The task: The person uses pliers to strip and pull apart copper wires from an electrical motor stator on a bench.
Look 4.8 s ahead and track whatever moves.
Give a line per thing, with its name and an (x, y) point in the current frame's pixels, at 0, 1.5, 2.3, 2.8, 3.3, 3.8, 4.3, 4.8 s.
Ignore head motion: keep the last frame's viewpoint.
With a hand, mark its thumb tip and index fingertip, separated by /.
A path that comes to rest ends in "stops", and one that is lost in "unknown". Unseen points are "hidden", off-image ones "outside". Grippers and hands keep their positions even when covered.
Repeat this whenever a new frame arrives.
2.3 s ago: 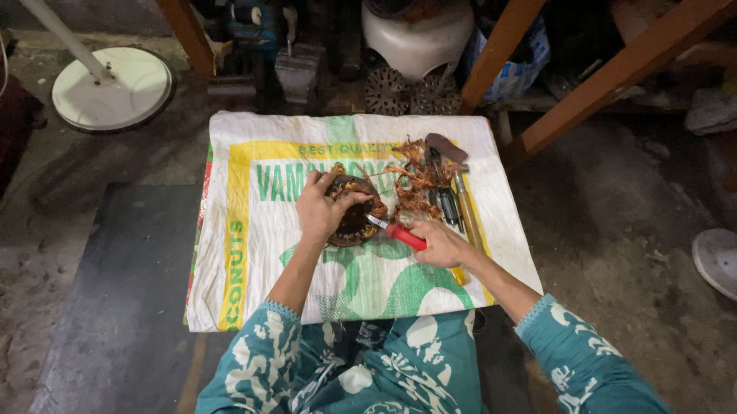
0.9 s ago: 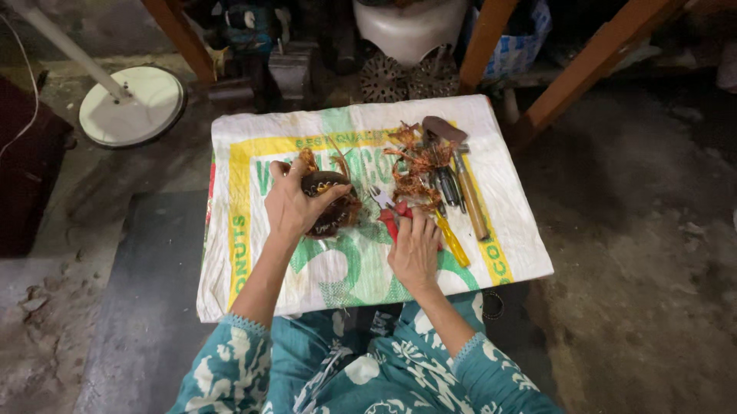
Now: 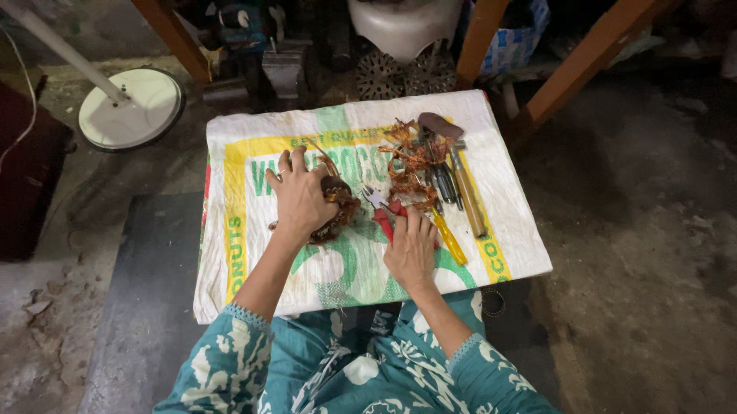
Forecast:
red-handled pliers: (383, 210) (380, 210) (387, 208) (385, 206) (400, 215) (407, 204) (385, 232) (373, 230)
motor stator with copper windings: (326, 207) (335, 190) (342, 189) (339, 191) (337, 195) stops
left hand: (334, 204)/(326, 173) (347, 172)/(340, 158) (354, 176)/(344, 158) (353, 176)/(344, 142) (336, 188)/(337, 160) (339, 181)/(325, 160) (334, 178)/(320, 157) (336, 177)/(319, 152)
right hand: (393, 238)/(398, 219) (401, 231)/(396, 219) (398, 224)/(401, 208) (407, 222)/(406, 215) (432, 218)/(420, 217) (434, 220)/(427, 209) (391, 262)/(389, 254) (377, 246)/(361, 240)

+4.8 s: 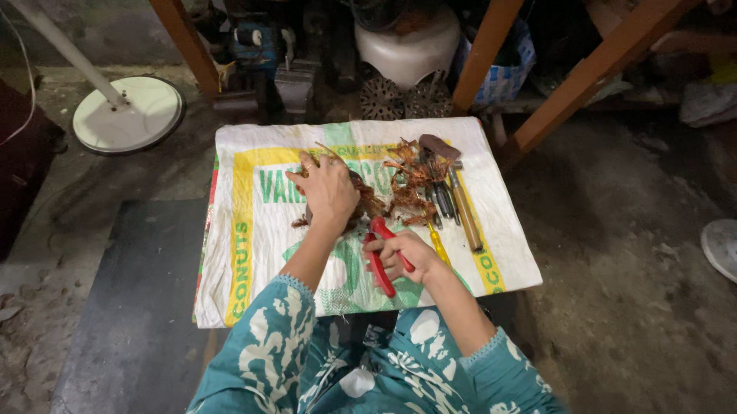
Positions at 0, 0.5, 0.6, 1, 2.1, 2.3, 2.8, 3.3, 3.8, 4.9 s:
red-handled pliers: (381, 239) (386, 237) (384, 241) (378, 250) (378, 245) (381, 250) (402, 230) (410, 217) (401, 237) (385, 232)
right hand: (385, 255)/(368, 249) (386, 249)/(374, 245) (386, 255)/(373, 250) (379, 268)/(369, 263) (374, 257)/(367, 253) (376, 265)/(373, 259) (422, 250)/(420, 241) (418, 241)/(416, 238) (411, 262)/(414, 262) (396, 256)/(402, 250)

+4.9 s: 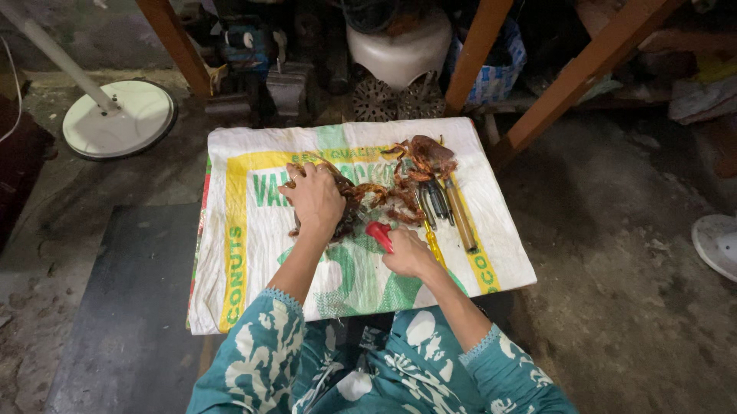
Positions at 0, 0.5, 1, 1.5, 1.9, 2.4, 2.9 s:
red-handled pliers: (379, 233) (380, 235) (386, 245) (377, 250) (376, 237) (374, 235) (380, 235)
right hand: (390, 257)/(396, 251) (387, 258)/(388, 257) (402, 263)/(397, 262) (401, 278)/(393, 273) (393, 266)/(390, 250) (380, 260)/(384, 237) (395, 260)/(399, 259)

